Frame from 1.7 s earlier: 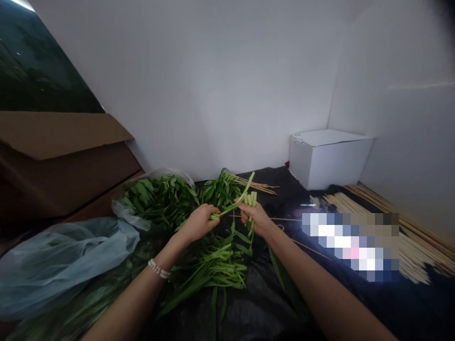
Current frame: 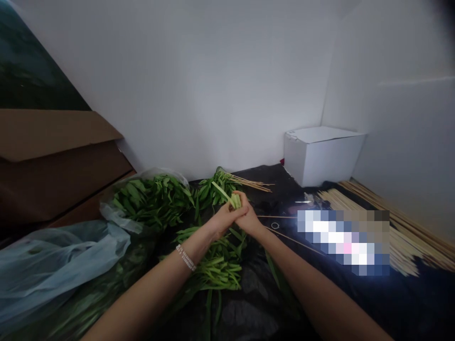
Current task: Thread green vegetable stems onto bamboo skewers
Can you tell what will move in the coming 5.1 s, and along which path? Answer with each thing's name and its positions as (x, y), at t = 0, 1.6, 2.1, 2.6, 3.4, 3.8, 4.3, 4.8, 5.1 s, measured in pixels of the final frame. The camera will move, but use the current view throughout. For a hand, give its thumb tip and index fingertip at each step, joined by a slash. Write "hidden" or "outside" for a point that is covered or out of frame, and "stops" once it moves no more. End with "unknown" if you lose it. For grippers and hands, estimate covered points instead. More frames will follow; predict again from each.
bunch of leafy water spinach: (162, 197) (162, 197) (162, 197) (162, 197) (161, 198) (154, 195) (166, 204) (172, 201) (173, 200)
right hand: (229, 214)/(232, 193) (248, 200)/(245, 197) (231, 216)/(228, 213) (231, 233)/(230, 234) (231, 231)/(231, 233) stops

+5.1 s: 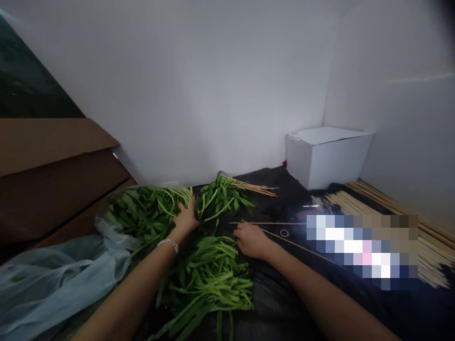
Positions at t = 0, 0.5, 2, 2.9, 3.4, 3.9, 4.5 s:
bunch of leafy water spinach: (174, 208) (160, 194) (174, 225) stops
bundle of skewered greens: (227, 190) (227, 190) (227, 190) (227, 190) (227, 185) (228, 188) (244, 152)
left hand: (198, 224)/(191, 197) (166, 190)/(151, 165) (215, 250)/(216, 241) stops
right hand: (239, 240)/(239, 241) (239, 240)/(238, 240) (253, 194)/(252, 192) (240, 200)/(242, 197) (251, 185)/(247, 183) (249, 188)/(248, 185) (268, 168)/(268, 165)

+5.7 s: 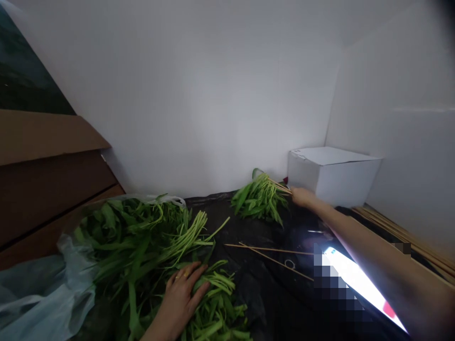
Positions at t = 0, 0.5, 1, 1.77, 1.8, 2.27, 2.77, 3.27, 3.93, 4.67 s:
bundle of skewered greens: (264, 194) (262, 185) (259, 200) (266, 197) stops
green vegetable stem: hidden hidden hidden hidden hidden (192, 233) (209, 224) (227, 241) (226, 246) (223, 246)
left hand: (204, 283)/(207, 268) (205, 283)/(207, 268) (204, 282)/(207, 268) (200, 278)/(206, 264) (199, 278)/(205, 266) (188, 243)/(188, 245) (205, 233)/(203, 234) (165, 241)/(172, 235) (205, 257)/(208, 250) (189, 254)/(194, 258)
right hand: (292, 196)/(290, 195) (287, 190)/(288, 190) (285, 203)/(284, 203) (240, 224)/(240, 222) (235, 228)/(235, 226) (226, 249)/(222, 251) (231, 244)/(228, 246) (249, 230)/(247, 226) (246, 235)/(244, 232) (246, 232)/(245, 234)

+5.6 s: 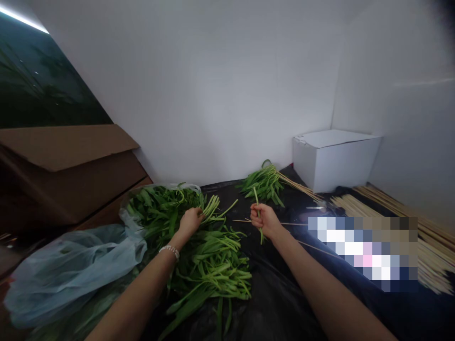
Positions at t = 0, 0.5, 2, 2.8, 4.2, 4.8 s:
green vegetable stem: (200, 212) (192, 199) (232, 209) (227, 217) (225, 202) (228, 212)
left hand: (203, 215)/(203, 213) (195, 197)/(195, 197) (220, 246)/(229, 234) (214, 221)/(216, 223) (190, 204)/(189, 205) (208, 205)/(208, 200)
right hand: (254, 208)/(254, 207) (250, 209)/(249, 208) (253, 196)/(255, 200) (245, 203)/(246, 205) (250, 204)/(248, 201) (239, 210)/(237, 206)

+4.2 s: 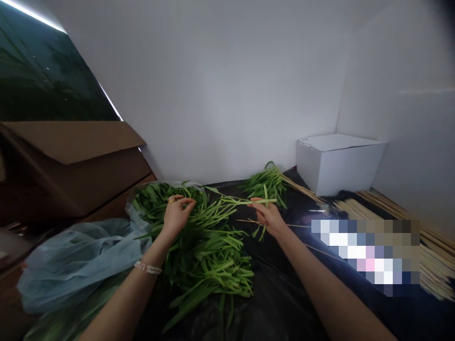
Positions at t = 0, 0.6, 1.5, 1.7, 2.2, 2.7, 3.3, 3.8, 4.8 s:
green vegetable stem: (229, 201) (231, 211) (230, 207) (230, 197) (235, 208) (241, 206) (200, 197) hidden hidden
green vegetable stem: hidden hidden hidden hidden hidden hidden hidden (209, 216) (236, 208)
left hand: (194, 202)/(193, 202) (212, 203)/(212, 199) (213, 206)/(217, 208) (191, 197)/(196, 199) (231, 206)/(229, 193) (237, 213)/(236, 211) (203, 180)/(207, 185) (209, 218)/(206, 221) (225, 215)/(223, 204)
right hand: (253, 203)/(251, 201) (243, 209)/(241, 205) (244, 208)/(241, 205) (253, 203)/(251, 199) (244, 211)/(241, 205) (246, 207)/(243, 203) (258, 198)/(257, 203) (251, 210)/(251, 207) (250, 203)/(250, 205)

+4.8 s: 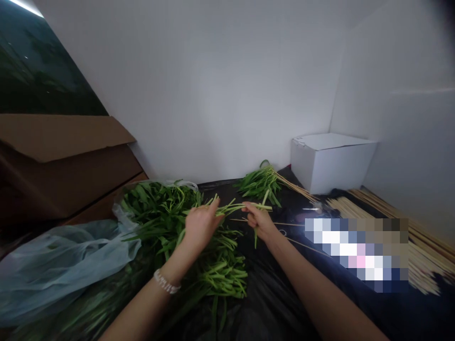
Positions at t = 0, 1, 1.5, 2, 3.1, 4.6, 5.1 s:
green vegetable stem: (258, 218) (258, 217) (258, 218) (263, 216) (259, 216) (257, 215) (270, 212)
green vegetable stem: (231, 207) (230, 209) (227, 209) (226, 203) (231, 208) (231, 209) (237, 195)
left hand: (219, 215)/(218, 203) (220, 216)/(219, 215) (212, 217)/(213, 217) (185, 198)/(184, 202) (225, 214)/(229, 212) (223, 214)/(227, 211) (186, 188)/(190, 190)
right hand: (245, 202)/(245, 204) (244, 204)/(241, 205) (244, 204)/(243, 203) (252, 201)/(251, 198) (249, 208)/(245, 203) (239, 213)/(236, 207) (260, 194)/(259, 194)

